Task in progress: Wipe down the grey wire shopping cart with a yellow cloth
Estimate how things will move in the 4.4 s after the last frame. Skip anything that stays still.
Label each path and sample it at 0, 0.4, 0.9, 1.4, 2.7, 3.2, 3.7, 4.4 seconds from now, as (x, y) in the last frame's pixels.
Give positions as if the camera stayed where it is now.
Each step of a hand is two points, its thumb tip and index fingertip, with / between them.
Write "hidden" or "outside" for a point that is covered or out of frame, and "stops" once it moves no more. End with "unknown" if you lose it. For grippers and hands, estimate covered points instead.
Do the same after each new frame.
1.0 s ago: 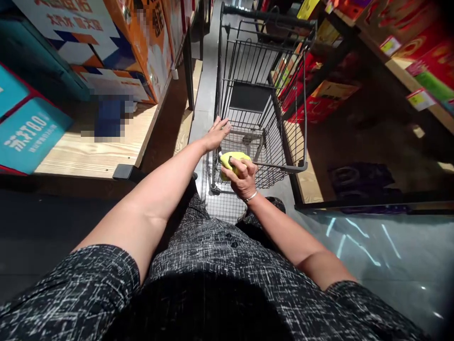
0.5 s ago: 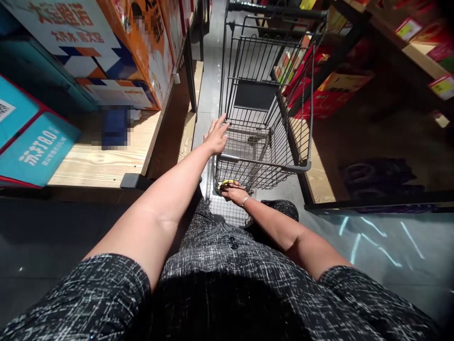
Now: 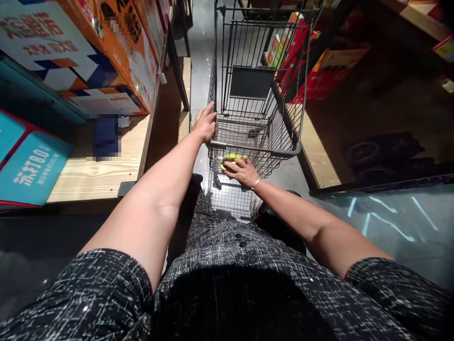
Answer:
grey wire shopping cart: (254, 99) (257, 95) (263, 99) (263, 97) (274, 90) (270, 90) (266, 87) (252, 91)
yellow cloth: (232, 161) (237, 168) (263, 152) (262, 153) (258, 157) (259, 157) (239, 161) (236, 142)
left hand: (219, 121)/(220, 112) (209, 119)/(217, 112) (241, 142)/(240, 138) (241, 143)/(237, 144) (260, 131)/(267, 132) (253, 131)/(252, 141) (234, 126)/(228, 139) (226, 122)/(227, 141)
right hand: (231, 173)/(225, 172) (236, 179)/(232, 180) (256, 166)/(250, 164) (259, 164)/(252, 161) (251, 169)/(245, 169) (256, 164)/(250, 163) (240, 168)/(234, 164) (241, 146)/(231, 141)

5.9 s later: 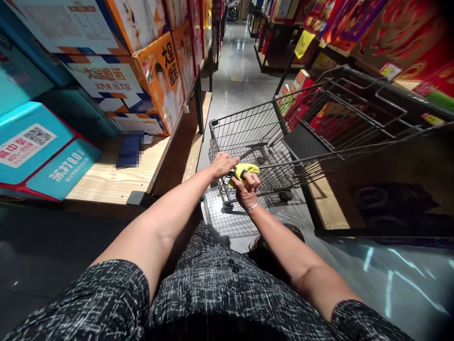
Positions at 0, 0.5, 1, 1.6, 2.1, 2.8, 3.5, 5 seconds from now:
grey wire shopping cart: (284, 147) (291, 152) (297, 157) (302, 157) (295, 157) (287, 156) (287, 157) (275, 153)
yellow cloth: (245, 171) (236, 190) (251, 182) (257, 178) (251, 184) (337, 165) (270, 166) (289, 175)
left hand: (239, 157)/(233, 172) (240, 171)/(235, 173) (244, 172)/(246, 169) (243, 164)/(237, 168) (242, 168)/(245, 160) (235, 167)/(233, 162) (226, 153)/(220, 160) (252, 157)/(253, 152)
right hand: (235, 185)/(227, 176) (234, 200)/(230, 201) (247, 191)/(242, 190) (256, 185)/(251, 183) (247, 194)/(242, 194) (322, 174)/(321, 163) (274, 173)/(265, 164) (276, 188)/(271, 183)

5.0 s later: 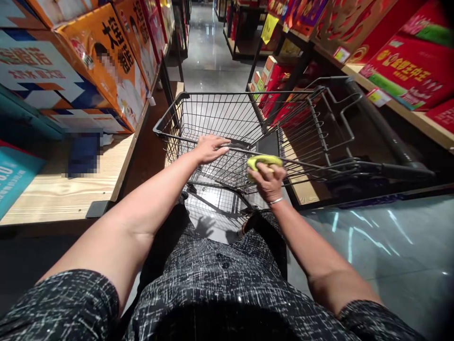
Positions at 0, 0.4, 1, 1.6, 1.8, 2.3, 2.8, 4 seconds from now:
grey wire shopping cart: (248, 142) (248, 142) (249, 142) (248, 138) (246, 140) (241, 137) stops
yellow cloth: (264, 162) (233, 184) (303, 163) (312, 162) (285, 154) (275, 159) (355, 163) hidden
left hand: (226, 148)/(228, 143) (228, 145)/(225, 151) (229, 148)/(231, 143) (230, 159)/(237, 144) (232, 160)/(238, 146) (223, 154)/(228, 144) (246, 157)/(250, 143) (247, 151)/(248, 151)
right hand: (254, 176)/(249, 171) (230, 194)/(226, 194) (286, 176)/(282, 169) (301, 172)/(303, 159) (276, 168)/(275, 149) (279, 166)/(267, 157) (328, 174)/(335, 158) unknown

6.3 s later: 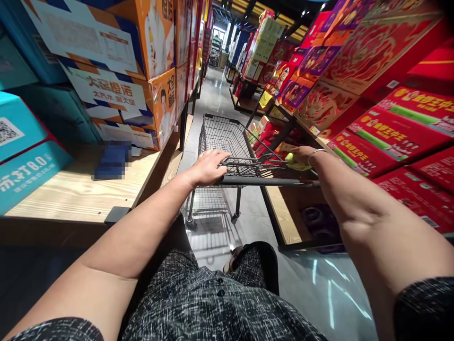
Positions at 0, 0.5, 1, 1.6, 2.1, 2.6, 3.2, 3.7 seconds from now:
grey wire shopping cart: (231, 156) (230, 158) (235, 160) (235, 157) (243, 157) stops
yellow cloth: hidden (269, 165) (232, 168) (290, 165) (205, 157) (310, 175) (199, 164) (301, 169)
left hand: (225, 167)/(231, 156) (225, 170)/(228, 136) (231, 161)/(224, 136) (210, 137)/(211, 135) (204, 131)/(209, 147) (213, 138)/(209, 155) (215, 135)/(213, 148) (212, 142)/(214, 135)

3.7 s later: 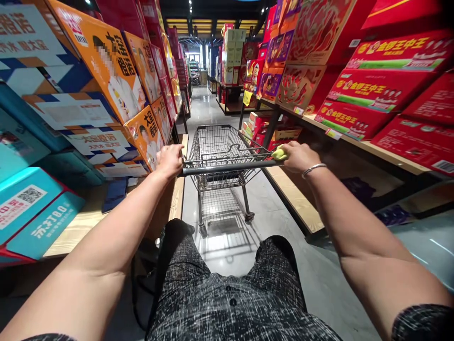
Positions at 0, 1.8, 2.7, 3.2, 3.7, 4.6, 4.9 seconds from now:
grey wire shopping cart: (223, 159) hidden (237, 172) (229, 175) (238, 182) (238, 187) (234, 186)
yellow cloth: (279, 154) (224, 174) (252, 170) (243, 172) (230, 175) (204, 150) (212, 191)
right hand: (281, 163)/(274, 154) (228, 186)/(219, 175) (256, 174)/(249, 171) (249, 176)/(244, 173) (234, 180)/(232, 178) (207, 162)/(199, 158) (213, 197)/(210, 198)

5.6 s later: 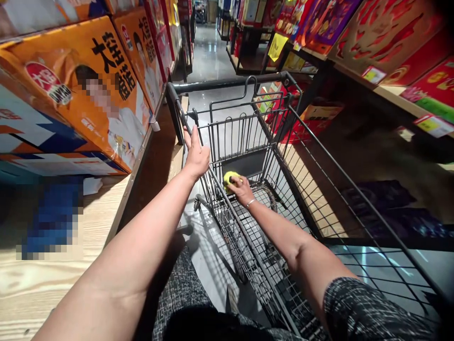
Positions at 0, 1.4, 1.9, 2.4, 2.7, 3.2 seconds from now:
grey wire shopping cart: (262, 194) (269, 192) (269, 196) (271, 198) (278, 197) (276, 197)
yellow cloth: (231, 179) (296, 123) (265, 189) (224, 211) (232, 179) (257, 211)
left hand: (206, 148)/(195, 124) (212, 152)/(220, 129) (223, 153)/(227, 150) (224, 150)/(228, 144) (219, 135)/(227, 137) (226, 157)/(227, 142)
right hand: (234, 190)/(226, 189) (283, 138)/(279, 136) (258, 193)/(253, 191) (222, 210)/(215, 197) (235, 196)/(226, 173) (265, 216)/(256, 213)

